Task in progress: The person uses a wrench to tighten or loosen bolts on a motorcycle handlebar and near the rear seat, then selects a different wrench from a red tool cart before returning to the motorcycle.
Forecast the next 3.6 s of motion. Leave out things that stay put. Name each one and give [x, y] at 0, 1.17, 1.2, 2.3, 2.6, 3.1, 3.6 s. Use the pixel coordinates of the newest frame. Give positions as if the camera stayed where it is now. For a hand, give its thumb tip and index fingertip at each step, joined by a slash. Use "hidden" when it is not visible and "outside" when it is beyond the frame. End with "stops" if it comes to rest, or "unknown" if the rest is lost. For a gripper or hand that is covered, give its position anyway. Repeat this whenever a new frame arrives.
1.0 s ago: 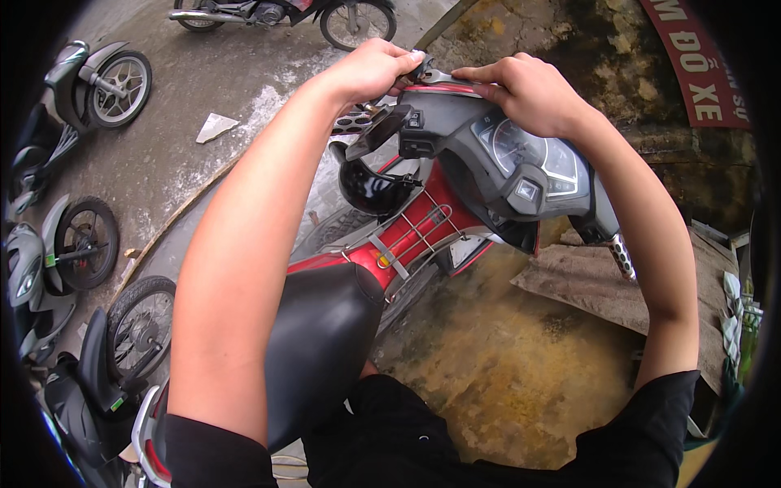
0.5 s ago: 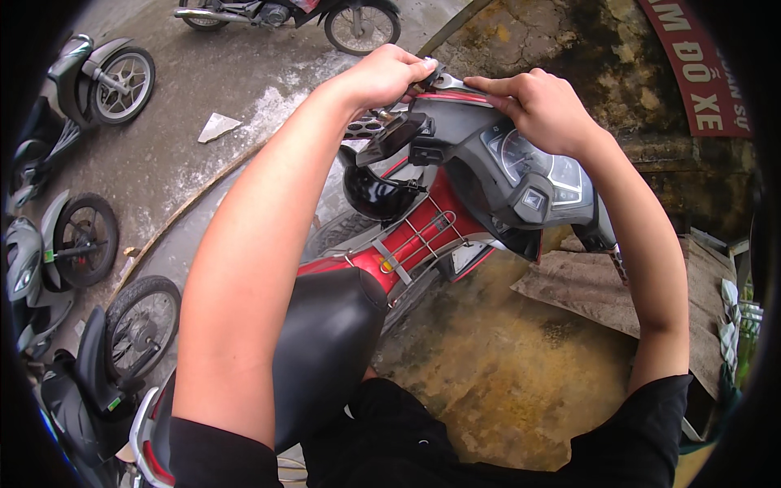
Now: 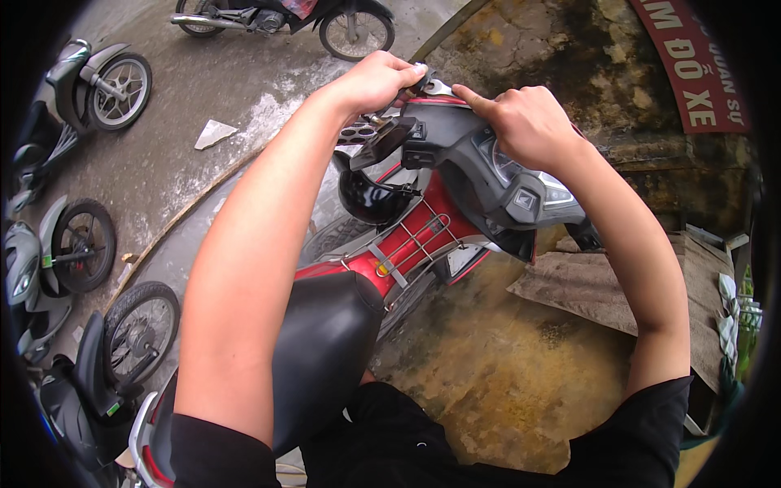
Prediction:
silver open-end wrench: [456, 93] [459, 97] [461, 98] [436, 75] [436, 79] [433, 88] [442, 84]
left hand: [425, 71]/[426, 85] [424, 71]/[424, 86] [425, 72]/[424, 86] [408, 74]/[403, 88] [410, 74]/[407, 90] [410, 82]/[404, 99] [414, 76]/[412, 89]
right hand: [501, 126]/[463, 89] [503, 131]/[456, 90] [503, 130]/[456, 89] [448, 76]/[459, 85] [450, 78]/[462, 84] [446, 87]/[452, 97] [454, 83]/[460, 91]

